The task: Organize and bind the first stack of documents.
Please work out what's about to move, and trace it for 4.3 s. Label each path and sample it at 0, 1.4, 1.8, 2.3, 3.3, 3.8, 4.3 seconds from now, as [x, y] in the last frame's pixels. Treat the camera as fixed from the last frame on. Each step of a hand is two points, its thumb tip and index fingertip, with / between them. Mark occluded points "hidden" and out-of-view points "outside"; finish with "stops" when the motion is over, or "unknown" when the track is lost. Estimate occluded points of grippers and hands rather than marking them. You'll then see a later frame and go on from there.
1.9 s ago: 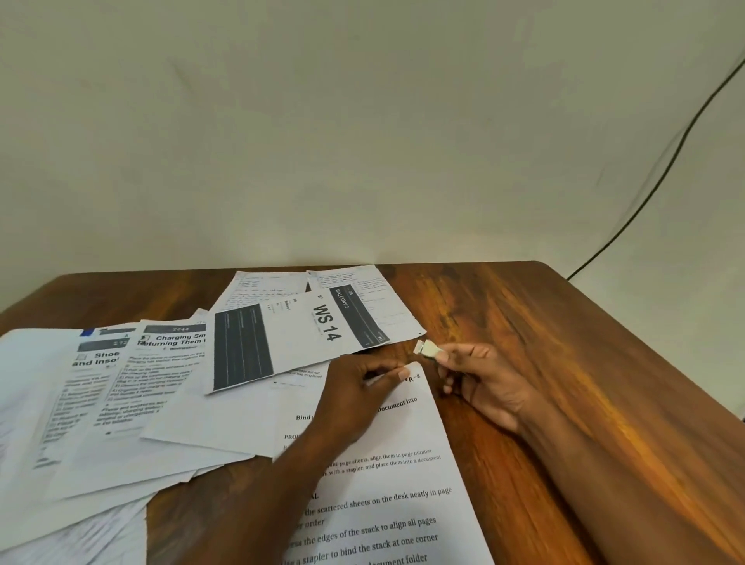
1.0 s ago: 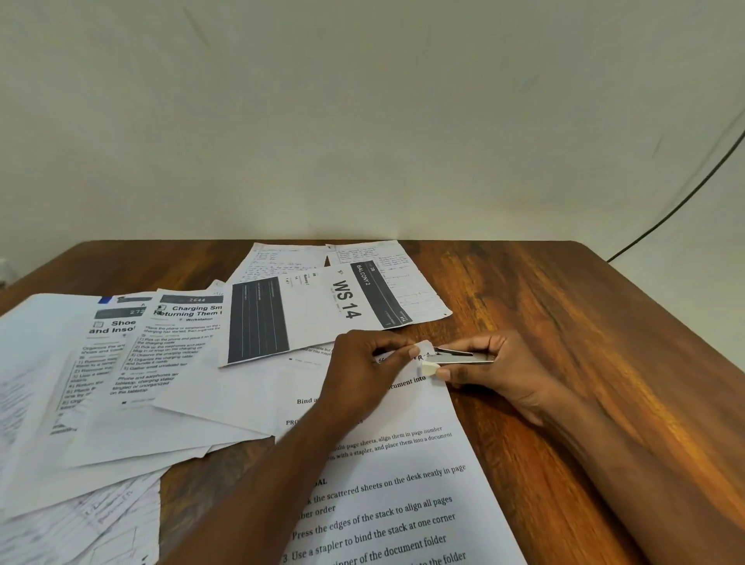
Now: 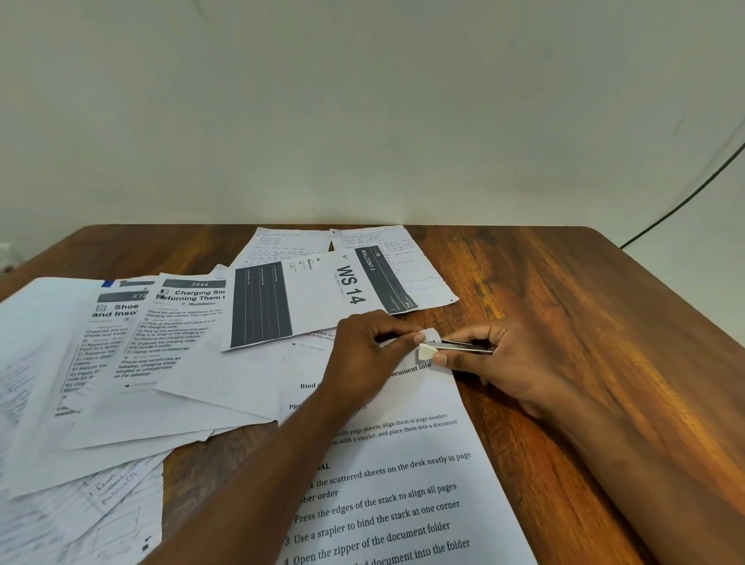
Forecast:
small white and metal stapler: [452, 350] [458, 348] [456, 348] [477, 335] [474, 346] stops
stack of printed task instructions: [402, 454] [398, 462] [386, 465] [395, 464] [363, 497] [367, 562] outside
left hand: [420, 335]/[421, 325] [433, 351]/[431, 334] [436, 352]/[432, 337] [428, 367]/[425, 322] [420, 354]/[423, 330] [414, 341]/[411, 313] [399, 377]/[387, 383]
right hand: [438, 357]/[438, 344] [436, 355]/[436, 345] [435, 357]/[436, 345] [464, 339]/[465, 328] [433, 364]/[449, 360] [448, 408]/[450, 411] [561, 377]/[554, 375]

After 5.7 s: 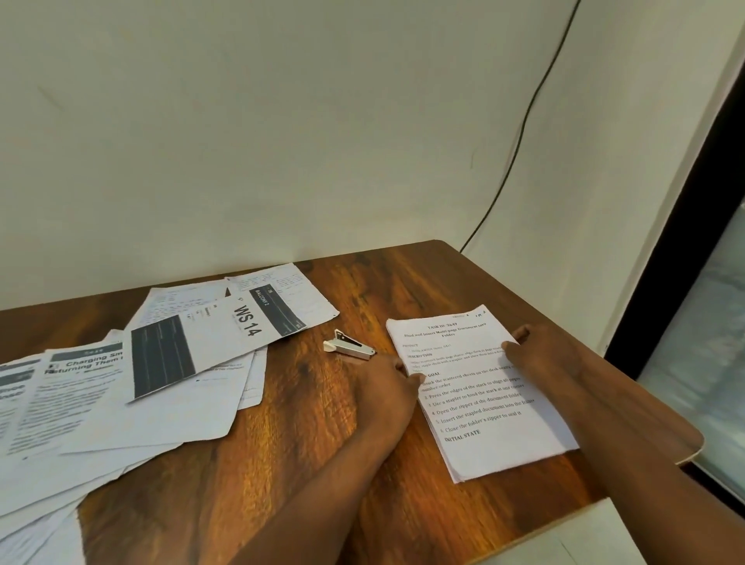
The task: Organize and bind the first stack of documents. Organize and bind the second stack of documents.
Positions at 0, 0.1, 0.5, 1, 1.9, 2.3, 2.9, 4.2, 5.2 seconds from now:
stack of printed task instructions: [473, 387] [470, 388] [446, 404] [273, 338] stops
black and white WS 14 sheet: [213, 337] [213, 337] [213, 337] [213, 337] [198, 357] [196, 372] [204, 395] [192, 414] [134, 441]
printed Curtain Tie-back sheet: [175, 414] [175, 414] [175, 414] [175, 414] [197, 429] [216, 434] [284, 417] [284, 417] [255, 404]
left hand: [423, 373]/[417, 370] [423, 374]/[415, 366] [352, 355]/[350, 349] [191, 377]/[145, 358] [144, 374]/[118, 375] [148, 373]/[93, 358] [146, 383]/[117, 374] [125, 379]/[115, 369] [59, 407]/[50, 393]
right hand: [507, 347]/[513, 351] [505, 346]/[513, 348] [413, 324]/[419, 318] [242, 378]/[252, 358] [227, 375]/[240, 363] [230, 385]/[234, 373] [246, 359]/[250, 334] [234, 362]/[231, 336] [233, 366]/[265, 325]

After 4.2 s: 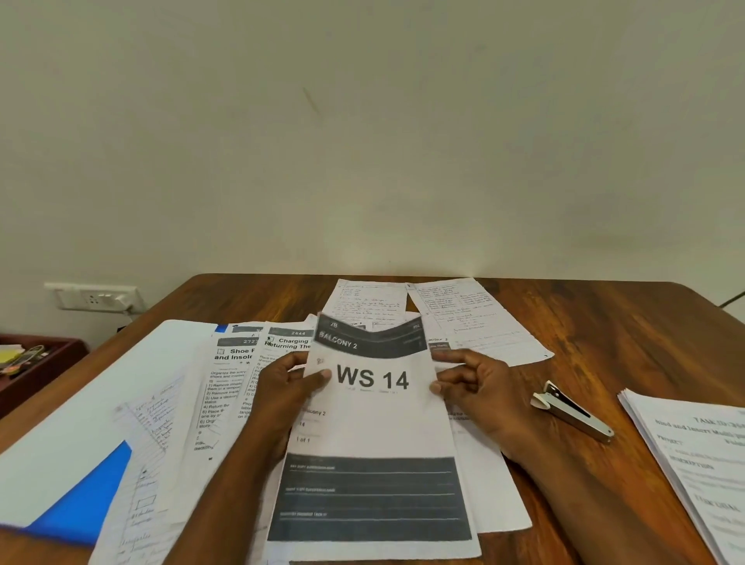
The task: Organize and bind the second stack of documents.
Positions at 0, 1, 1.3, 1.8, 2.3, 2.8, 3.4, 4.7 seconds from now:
black and white WS 14 sheet: [375, 425] [316, 429] [317, 428] [322, 429] [323, 429] [323, 423] [367, 428] [402, 424]
printed Curtain Tie-back sheet: [483, 472] [444, 442] [442, 439] [445, 441] [451, 431] [449, 421] [469, 437] hidden
left hand: [330, 372]/[323, 359] [273, 379]/[269, 363] [274, 376]/[268, 361] [278, 377]/[273, 359] [281, 377]/[276, 360] [283, 376]/[278, 359] [325, 369]/[317, 355] [354, 371]/[341, 350]
right hand: [433, 388]/[434, 358] [427, 390]/[462, 351] [428, 392]/[457, 363] [428, 395]/[473, 351] [454, 375]/[459, 365] [458, 362]/[457, 350] [449, 354]/[439, 347] [443, 364]/[434, 351]

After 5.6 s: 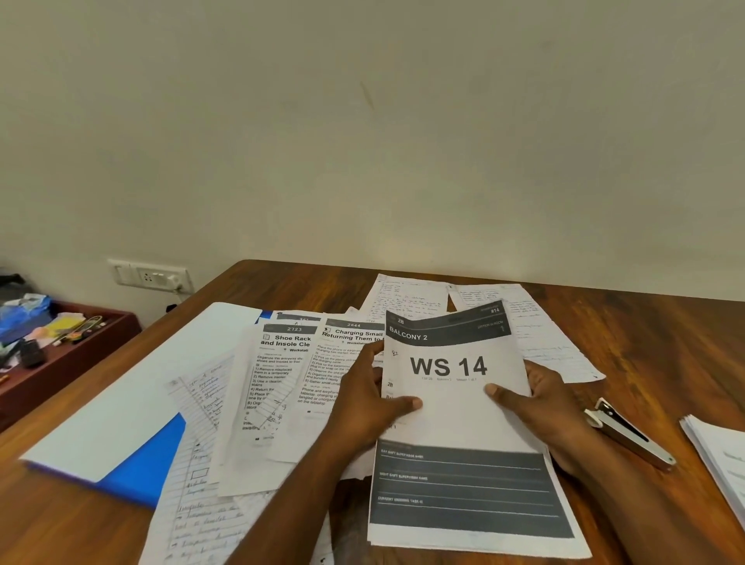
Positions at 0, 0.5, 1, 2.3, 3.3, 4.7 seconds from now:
black and white WS 14 sheet: [460, 419] [470, 445] [470, 440] [445, 411] [385, 424] [404, 424]
printed Charging Small Items sheet: [328, 384] [355, 386] [363, 362] hidden [494, 432] [513, 426]
left hand: [422, 401]/[391, 349] [351, 373]/[303, 349] [349, 359]/[331, 336] [366, 335]/[385, 352] [347, 366]/[348, 365] [368, 364]/[368, 351]
right hand: [485, 382]/[491, 367] [484, 404]/[484, 381] [493, 404]/[487, 376] [483, 381]/[487, 360] [518, 381]/[525, 366] [523, 355]/[512, 350]

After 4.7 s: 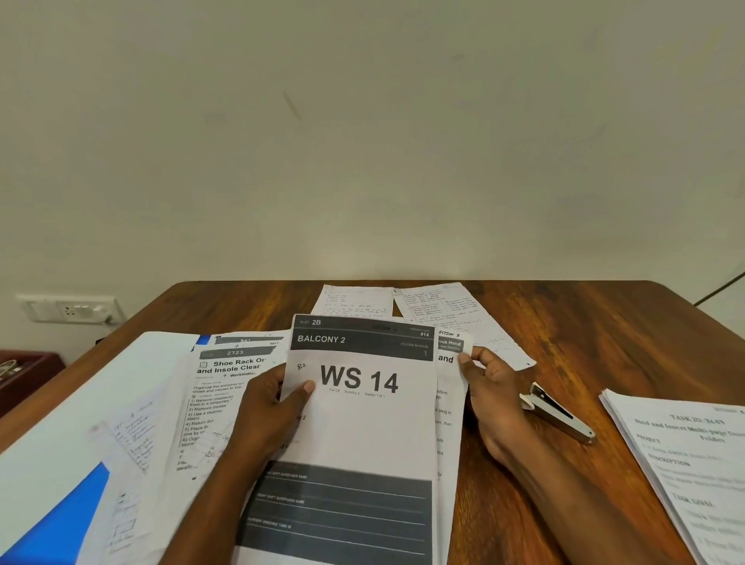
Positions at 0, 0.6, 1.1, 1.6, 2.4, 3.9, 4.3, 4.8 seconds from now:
black and white WS 14 sheet: [352, 437] [371, 437] [375, 440] [396, 434] [233, 457] [192, 486] stops
printed Shoe Rack Organization sheet: [205, 417] [205, 417] [205, 417] [205, 417] [205, 417] [205, 417] [234, 463] [209, 507]
handwritten lined sheet: [233, 425] [233, 425] [233, 425] [233, 425] [298, 425] [293, 439] [361, 436] [361, 436]
left hand: [310, 381]/[310, 367] [325, 380]/[322, 362] [334, 379]/[313, 344] [361, 397]/[335, 361] [179, 424]/[181, 411] [135, 465]/[134, 449] stops
right hand: [459, 354]/[449, 350] [421, 377]/[425, 354] [414, 380]/[414, 361] [431, 374]/[429, 361] [327, 462]/[308, 436] [327, 482]/[338, 417] [360, 438]/[409, 440] [312, 500]/[357, 470]

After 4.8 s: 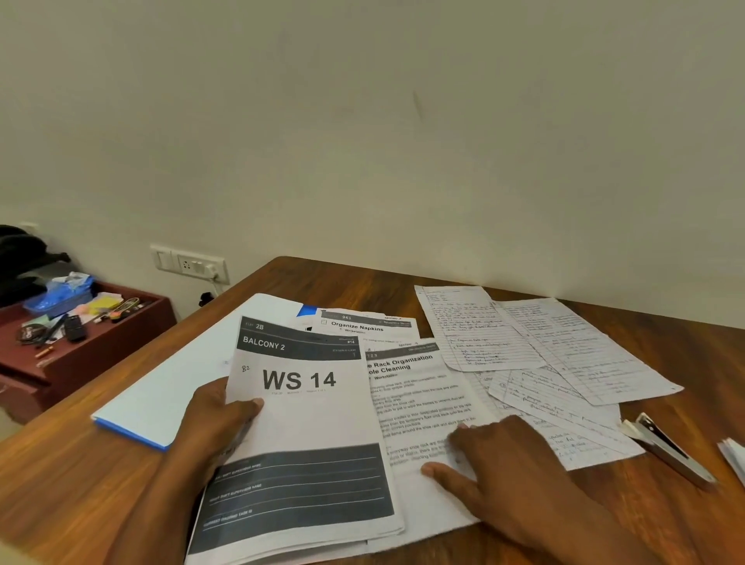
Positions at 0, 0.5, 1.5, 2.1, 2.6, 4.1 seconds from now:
black and white WS 14 sheet: [298, 429] [300, 429] [302, 426] [333, 408] [414, 405] [451, 411]
printed Shoe Rack Organization sheet: [419, 431] [431, 461] [464, 430] [502, 408] [552, 417] hidden
left hand: [259, 398]/[256, 385] [261, 396]/[257, 384] [264, 394]/[260, 380] [299, 371]/[297, 354] [388, 357]/[377, 340] [415, 370]/[388, 346]
right hand: [424, 465]/[454, 451] [433, 468]/[476, 464] [473, 370]/[475, 364] [496, 370]/[489, 359] [517, 361]/[498, 352] [496, 369]/[493, 351]

